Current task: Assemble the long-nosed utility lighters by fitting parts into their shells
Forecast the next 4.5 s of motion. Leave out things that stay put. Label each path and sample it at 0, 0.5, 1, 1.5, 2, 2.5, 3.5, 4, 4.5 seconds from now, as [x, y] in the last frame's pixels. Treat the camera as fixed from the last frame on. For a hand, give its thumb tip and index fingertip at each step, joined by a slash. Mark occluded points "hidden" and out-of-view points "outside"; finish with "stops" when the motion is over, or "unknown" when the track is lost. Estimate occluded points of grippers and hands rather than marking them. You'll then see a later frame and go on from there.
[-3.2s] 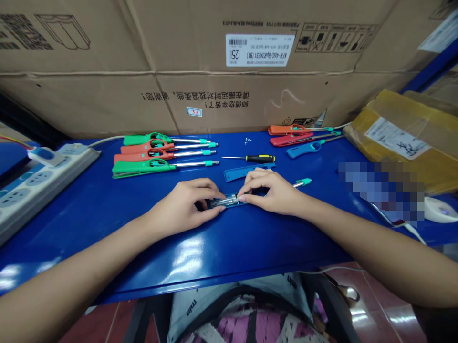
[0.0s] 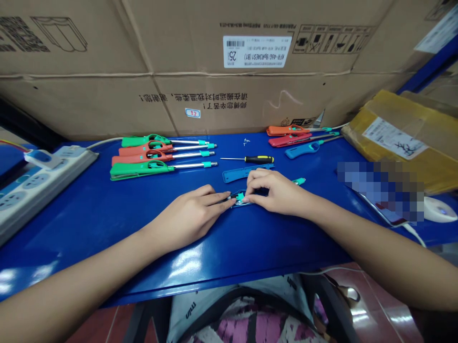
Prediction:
left hand: [222, 212]/[238, 202] [215, 207]/[238, 194] [209, 210]/[240, 201] [213, 210]/[242, 206] [206, 206]/[238, 199] [203, 204]/[235, 197] [207, 205]/[235, 195] [212, 206]/[235, 199] [208, 207]/[233, 199]
right hand: [245, 198]/[249, 203] [251, 191]/[252, 193] [248, 196]/[246, 199] [251, 214]/[247, 198] [263, 199]/[261, 195] [256, 196]/[257, 200] [252, 196]/[251, 194] [249, 198]/[249, 196] [253, 196]/[248, 198]

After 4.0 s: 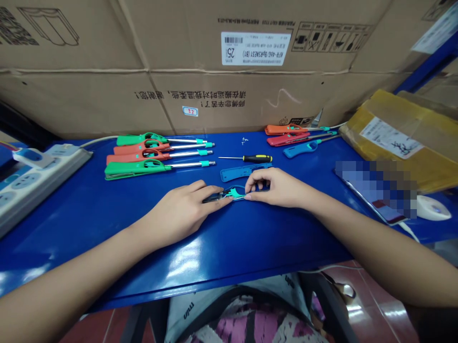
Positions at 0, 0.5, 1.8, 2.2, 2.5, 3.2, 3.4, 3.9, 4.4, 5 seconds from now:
right hand: [247, 197]/[247, 195] [252, 196]/[246, 197] [245, 197]/[246, 201] [246, 197]/[249, 202] [246, 197]/[248, 203] [246, 197]/[248, 203] [246, 198]/[247, 203] [247, 198]/[247, 204] [247, 199]/[250, 204] [257, 197]/[253, 202]

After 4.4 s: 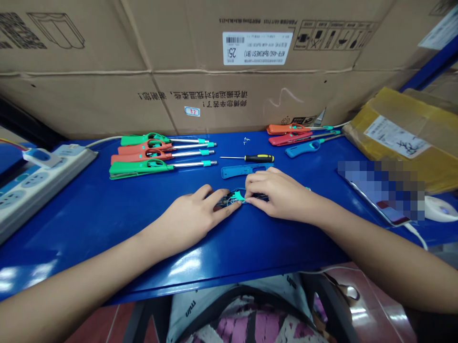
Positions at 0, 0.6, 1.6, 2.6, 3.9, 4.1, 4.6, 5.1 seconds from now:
blue long-nosed lighter body: [240, 197] [241, 198] [246, 199] [245, 201] [241, 206] [242, 207] stops
blue lighter shell half: [243, 171] [243, 171] [246, 171] [239, 186] [233, 201] [234, 202] stops
left hand: [212, 210]/[240, 203] [212, 211]/[240, 203] [224, 211]/[238, 198] [221, 198]/[228, 175] [217, 213]/[220, 200] [217, 215]/[220, 202] stops
right hand: [248, 199]/[251, 204] [258, 196]/[254, 201] [255, 175]/[251, 174] [252, 170]/[256, 183] [250, 209]/[238, 196] stops

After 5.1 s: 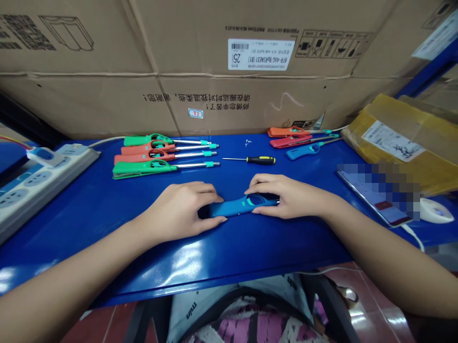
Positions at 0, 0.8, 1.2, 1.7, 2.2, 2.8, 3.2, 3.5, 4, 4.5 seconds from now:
blue long-nosed lighter body: [248, 209] [247, 209] [247, 209] [247, 208] [245, 198] [245, 195] [245, 198] [245, 199] [248, 190] [248, 193]
blue lighter shell half: [240, 204] [241, 205] [240, 206] [241, 204] [239, 196] [237, 193] [239, 197] [239, 198] [241, 190] [240, 193]
left hand: [222, 217]/[223, 205] [223, 218]/[226, 206] [222, 218]/[223, 205] [229, 215]/[230, 208] [223, 205]/[226, 201] [225, 186]/[230, 191] [230, 209]/[241, 196] [231, 207]/[239, 196] [224, 201]/[232, 190] [231, 205]/[238, 193]
right hand: [256, 211]/[244, 199] [255, 213]/[243, 199] [253, 213]/[242, 198] [250, 213]/[242, 205] [255, 201]/[250, 198] [250, 212]/[239, 187] [248, 204]/[238, 198] [250, 205]/[241, 198] [258, 194]/[250, 190] [250, 200]/[242, 191]

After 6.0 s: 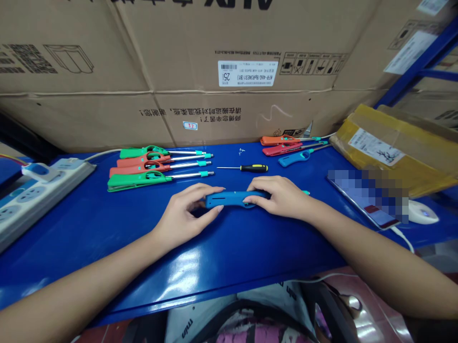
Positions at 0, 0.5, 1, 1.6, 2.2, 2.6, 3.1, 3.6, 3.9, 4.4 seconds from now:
blue long-nosed lighter body: [243, 199] [243, 204] [244, 203] [248, 197] [247, 201] [247, 201] [249, 209] stops
blue lighter shell half: [235, 198] [235, 203] [237, 203] [241, 199] [239, 202] [240, 202] [242, 210] stops
black and yellow screwdriver: [247, 168] [247, 168] [247, 168] [247, 168] [257, 166] [262, 160] [259, 161] [245, 173] [244, 175] [246, 180]
tiny silver screw: hidden hidden hidden hidden hidden hidden [220, 186] [208, 198] [205, 187] [206, 186]
left hand: [222, 207]/[225, 191] [223, 212]/[231, 201] [223, 205]/[227, 197] [224, 210]/[227, 199] [225, 215]/[227, 201] [224, 214]/[227, 201] [227, 218]/[226, 197] [216, 200]/[217, 197] [206, 185]/[206, 177] [202, 185]/[202, 176]
right hand: [245, 200]/[250, 201] [242, 209]/[236, 204] [245, 197]/[245, 203] [253, 180]/[249, 166] [260, 171]/[261, 171] [267, 166]/[267, 165] [275, 141]/[275, 152] [264, 155]/[260, 160] [255, 165]/[260, 165] [251, 173]/[252, 177]

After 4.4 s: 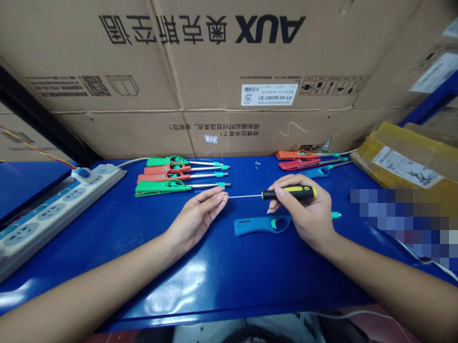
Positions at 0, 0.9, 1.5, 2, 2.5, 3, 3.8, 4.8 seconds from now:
blue long-nosed lighter body: [270, 225] [270, 225] [270, 225] [270, 225] [270, 225] [270, 225] [270, 225] [273, 234]
blue lighter shell half: [262, 225] [262, 225] [262, 225] [262, 225] [262, 225] [262, 225] [262, 225] [267, 235]
black and yellow screwdriver: [270, 194] [263, 194] [263, 192] [264, 193] [264, 194] [262, 201] [287, 181] [275, 216]
tiny silver screw: [227, 197] [225, 195] [225, 194] [225, 194] [226, 195] [226, 196] [243, 207] [254, 238]
left hand: [221, 196]/[222, 187] [219, 196]/[219, 188] [218, 196]/[218, 187] [218, 196]/[218, 188] [220, 196]/[219, 188] [219, 196]/[219, 189] [242, 233]/[247, 212] [257, 255]/[258, 231]
right hand: [274, 188]/[275, 191] [263, 191]/[267, 188] [266, 188]/[267, 187] [265, 190]/[267, 189] [264, 192]/[267, 189] [263, 207]/[265, 201] [288, 169]/[298, 162] [264, 220]/[267, 186]

